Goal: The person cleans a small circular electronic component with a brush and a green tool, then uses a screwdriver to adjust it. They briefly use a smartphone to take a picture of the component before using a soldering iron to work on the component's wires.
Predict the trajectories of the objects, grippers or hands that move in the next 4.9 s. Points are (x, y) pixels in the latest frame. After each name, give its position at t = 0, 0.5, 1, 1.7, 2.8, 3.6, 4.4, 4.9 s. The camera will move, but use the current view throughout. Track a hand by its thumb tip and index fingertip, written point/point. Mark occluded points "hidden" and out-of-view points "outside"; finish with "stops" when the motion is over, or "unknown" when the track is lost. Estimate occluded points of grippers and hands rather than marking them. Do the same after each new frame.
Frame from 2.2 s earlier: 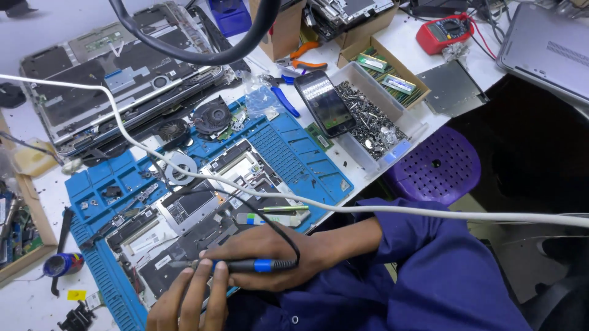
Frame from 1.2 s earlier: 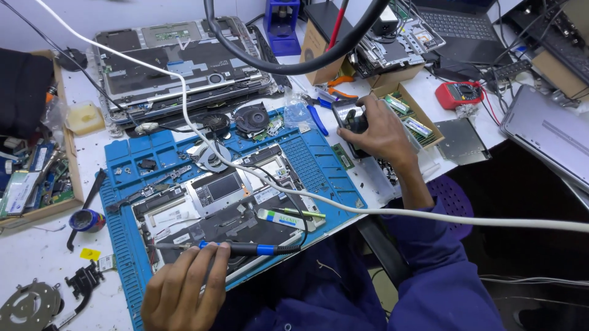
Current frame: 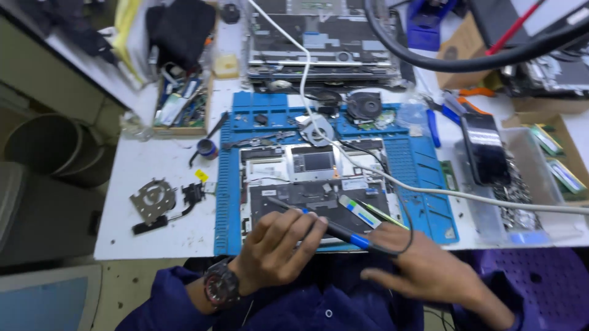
blue and black soldering iron: (329, 227) (337, 222) (416, 167) (397, 183) (400, 176) (448, 211) (470, 206) (478, 229)
left hand: (318, 229)/(325, 220) (332, 237)/(336, 223) (332, 238)/(338, 229) (335, 251)/(342, 244) (333, 247)/(338, 244) (373, 147)/(387, 137) (420, 60)/(409, 62) (431, 117)/(429, 111)
right hand: (365, 272)/(357, 236) (340, 237)/(329, 203) (408, 167)/(404, 164) (390, 187)/(376, 171) (393, 174)/(388, 170) (444, 196)/(433, 205) (468, 196)/(459, 202) (472, 221)/(465, 225)

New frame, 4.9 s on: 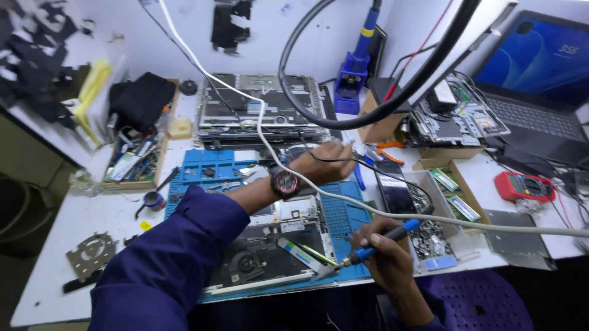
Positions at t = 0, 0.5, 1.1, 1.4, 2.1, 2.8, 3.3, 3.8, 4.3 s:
blue and black soldering iron: (377, 246) (354, 239) (335, 223) (332, 223) (334, 227) (337, 225) (335, 227) (331, 224) (330, 229)
metal tweezers: (342, 152) (117, 257) (112, 235) (130, 223) (117, 234) (124, 232) (96, 177) (87, 186) (158, 99)
left hand: (350, 162)/(348, 158) (175, 248)/(133, 219) (108, 236)/(109, 240) (125, 228)/(133, 224) (116, 229)/(126, 221) (138, 242)/(124, 196) (105, 177)/(104, 174) (106, 181)/(104, 176) (160, 98)/(157, 91)
right hand: (371, 239)/(369, 244) (353, 231)/(347, 239) (335, 215)/(329, 221) (332, 217)/(327, 221) (333, 219)/(328, 224) (336, 219)/(330, 221) (333, 221)/(329, 225) (329, 218)/(325, 222) (325, 222)/(322, 226)

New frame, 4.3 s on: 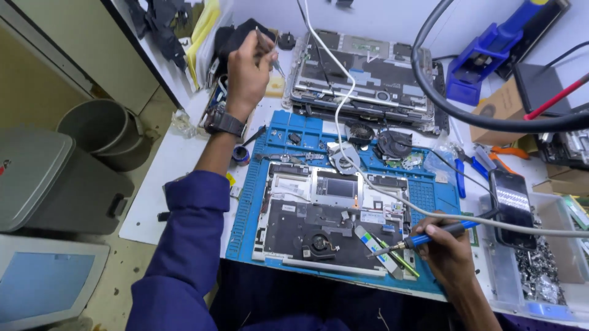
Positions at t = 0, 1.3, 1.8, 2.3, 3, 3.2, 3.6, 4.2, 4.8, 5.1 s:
blue and black soldering iron: (431, 237) (430, 240) (431, 239) (431, 240) (431, 240) (431, 240) (430, 238) (409, 254) (397, 257) (392, 259)
metal tweezers: (271, 53) (256, 68) (254, 65) (254, 67) (255, 68) (256, 68) (250, 53) (271, 210) (301, 240) (300, 237)
left hand: (272, 52)/(272, 45) (259, 65)/(255, 62) (258, 62)/(252, 59) (258, 64)/(253, 61) (258, 65)/(254, 62) (259, 65)/(254, 62) (250, 51)/(247, 45) (274, 212)/(273, 202) (308, 242)/(311, 235) (307, 239)/(309, 233)
right hand: (426, 229)/(420, 231) (428, 231)/(420, 234) (428, 231)/(422, 234) (428, 231)/(420, 234) (428, 231)/(421, 234) (428, 231)/(421, 232) (428, 231)/(420, 234) (387, 257)/(394, 249) (378, 251)/(374, 247) (375, 255)/(369, 250)

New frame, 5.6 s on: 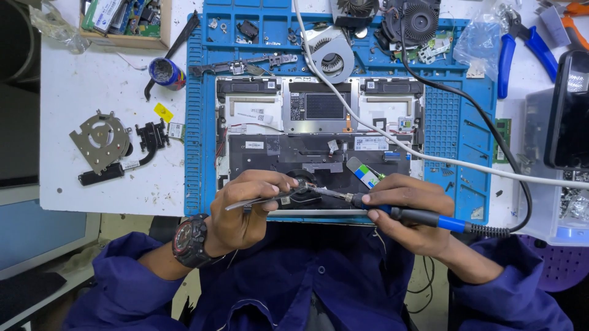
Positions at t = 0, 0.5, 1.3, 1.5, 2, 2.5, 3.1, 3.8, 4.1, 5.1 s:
metal tweezers: (265, 199) (268, 194) (271, 195) (271, 196) (262, 195) (262, 194) (265, 198) (264, 199) (264, 199) (255, 277)
left hand: (273, 201)/(276, 191) (275, 196)/(277, 186) (279, 199)/(280, 185) (278, 199)/(281, 186) (269, 196)/(272, 185) (269, 197)/(271, 186) (273, 200)/(276, 189) (275, 201)/(280, 193) (272, 201)/(278, 193) (265, 258)/(265, 249)

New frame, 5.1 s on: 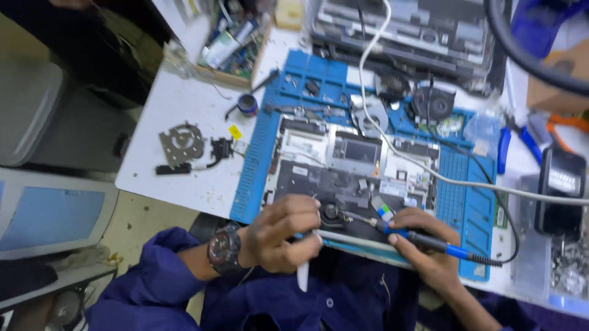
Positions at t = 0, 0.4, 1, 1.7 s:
blue and black soldering iron: (409, 235) (423, 223) (431, 224) (431, 233)
metal tweezers: (305, 257) (311, 230) (271, 177) (269, 187)
left hand: (316, 243)/(315, 238) (326, 242)/(330, 243) (290, 205)/(293, 204) (274, 201)/(287, 190)
right hand: (388, 234)/(390, 226) (402, 218)/(401, 208) (409, 219)/(405, 209) (395, 230)/(405, 219)

